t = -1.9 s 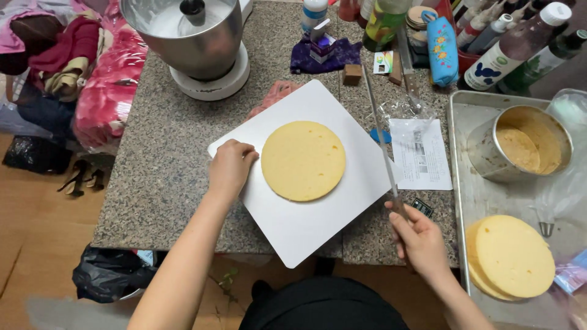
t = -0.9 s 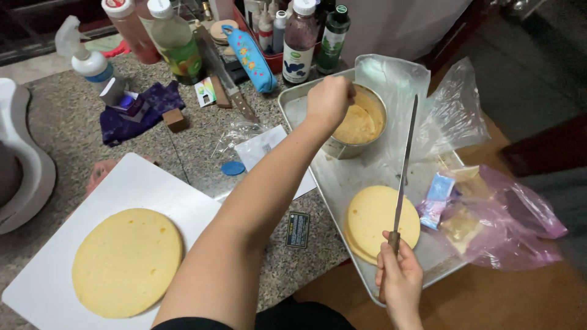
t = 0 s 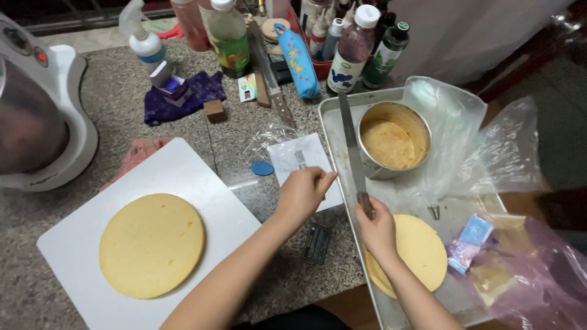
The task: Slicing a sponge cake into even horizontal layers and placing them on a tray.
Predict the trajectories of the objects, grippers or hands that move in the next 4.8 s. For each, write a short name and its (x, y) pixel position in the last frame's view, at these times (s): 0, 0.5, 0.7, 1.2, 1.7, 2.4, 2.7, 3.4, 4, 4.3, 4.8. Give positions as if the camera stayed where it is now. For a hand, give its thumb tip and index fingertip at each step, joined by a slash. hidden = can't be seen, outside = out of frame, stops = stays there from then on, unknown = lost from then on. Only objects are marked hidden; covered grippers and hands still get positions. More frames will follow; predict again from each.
long serrated knife with wooden handle: (354, 154) (340, 147) stops
round sponge cake layer: (151, 245) (151, 245) (151, 245) (151, 245) (151, 245) (152, 238) (153, 239) (155, 237) (156, 238) (155, 237) (148, 232)
white square cake board: (154, 254) (154, 254) (154, 254) (154, 254) (154, 254) (168, 241) stops
left hand: (335, 173)/(325, 186) (308, 184)/(314, 214) (355, 150)/(363, 163) (403, 123)/(410, 130) (251, 257)/(263, 274) (105, 274)/(108, 258) (105, 266)/(109, 253) (122, 248)/(117, 237) (118, 248)/(119, 238) (118, 248)/(119, 239) (84, 262)/(86, 249)
right hand: (357, 205)/(360, 199) (337, 186)/(358, 172) (380, 176)/(395, 155) (436, 143)/(434, 143) (342, 169)/(338, 163) (194, 200)/(206, 190) (196, 202)/(205, 197) (198, 207)/(205, 197) (200, 206)/(207, 198) (200, 206)/(207, 199) (221, 190)/(222, 183)

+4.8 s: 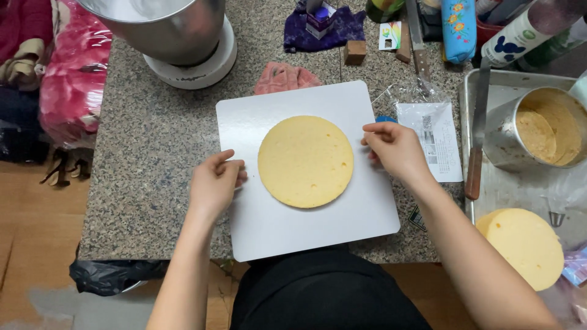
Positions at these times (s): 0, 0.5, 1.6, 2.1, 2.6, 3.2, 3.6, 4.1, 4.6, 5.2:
white square cake board: (306, 170) (308, 168) (307, 165) (306, 160) (303, 161) (308, 167) (296, 168) (291, 171) stops
pink cloth: (286, 78) (286, 78) (286, 78) (286, 78) (286, 78) (277, 79) outside (420, 154) (371, 124) (417, 176)
left hand: (237, 164)/(233, 154) (242, 181)/(240, 162) (199, 158)/(204, 161) (238, 160)/(223, 145) (235, 158)/(224, 143) (242, 158)/(226, 139) (232, 156)/(226, 142) (232, 155)/(214, 133) (232, 153)/(209, 133) (232, 151)/(209, 132)
right hand: (366, 138)/(364, 131) (393, 145)/(387, 132) (401, 112)/(393, 122) (355, 133)/(350, 101) (366, 96)/(376, 75) (282, 84)/(287, 78) outside/(375, 6) (426, 98)/(440, 104) (344, 129)/(344, 111) (376, 144)/(367, 138)

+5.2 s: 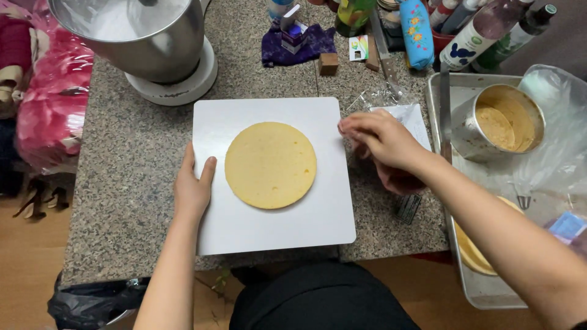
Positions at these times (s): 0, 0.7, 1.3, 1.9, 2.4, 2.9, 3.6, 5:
round sponge cake layer: (271, 165) (271, 165) (271, 165) (274, 160) (265, 159) (272, 158) (268, 158) (258, 165)
white square cake board: (272, 173) (275, 173) (273, 170) (273, 168) (267, 166) (269, 166) (268, 166) (259, 175)
pink cloth: (390, 167) (374, 166) (375, 194) (362, 170) (402, 206) (362, 201) (345, 203) (326, 69)
left hand: (214, 159)/(190, 142) (216, 160)/(191, 144) (215, 163)/(192, 146) (208, 194)/(186, 171) (228, 204)/(212, 180) (220, 191)/(207, 168) (227, 209)/(205, 185) (220, 216)/(194, 188)
right hand: (350, 141)/(341, 136) (340, 191)/(329, 185) (350, 213)/(330, 207) (351, 151)/(349, 135) (355, 193)/(342, 185) (327, 226)/(316, 216) (337, 206)/(331, 199) (328, 68)/(328, 42)

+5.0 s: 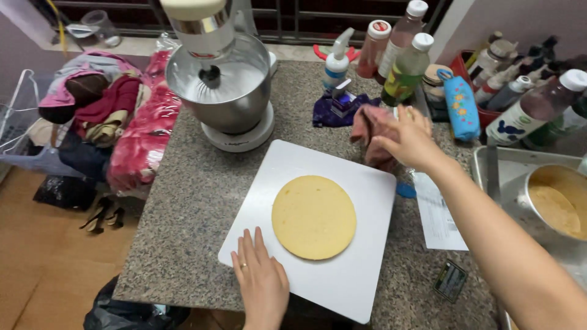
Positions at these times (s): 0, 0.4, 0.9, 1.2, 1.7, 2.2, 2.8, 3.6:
round sponge cake layer: (314, 217) (315, 217) (317, 219) (316, 220) (315, 219) (317, 218) (320, 210) (329, 214)
white square cake board: (311, 226) (318, 226) (317, 229) (319, 228) (317, 227) (320, 227) (322, 220) (331, 224)
left hand: (271, 260)/(254, 231) (268, 263)/(240, 241) (259, 254)/(228, 234) (249, 228)/(243, 225) (246, 220)/(247, 219) (251, 221)/(249, 227) (257, 211)/(256, 216) (261, 214)/(263, 220)
right hand: (379, 138)/(381, 116) (354, 158)/(354, 150) (404, 230)/(418, 212) (386, 206)/(393, 203) (385, 213)/(383, 218) (386, 210)/(380, 219) (390, 205)/(385, 213) (413, 215)/(401, 221)

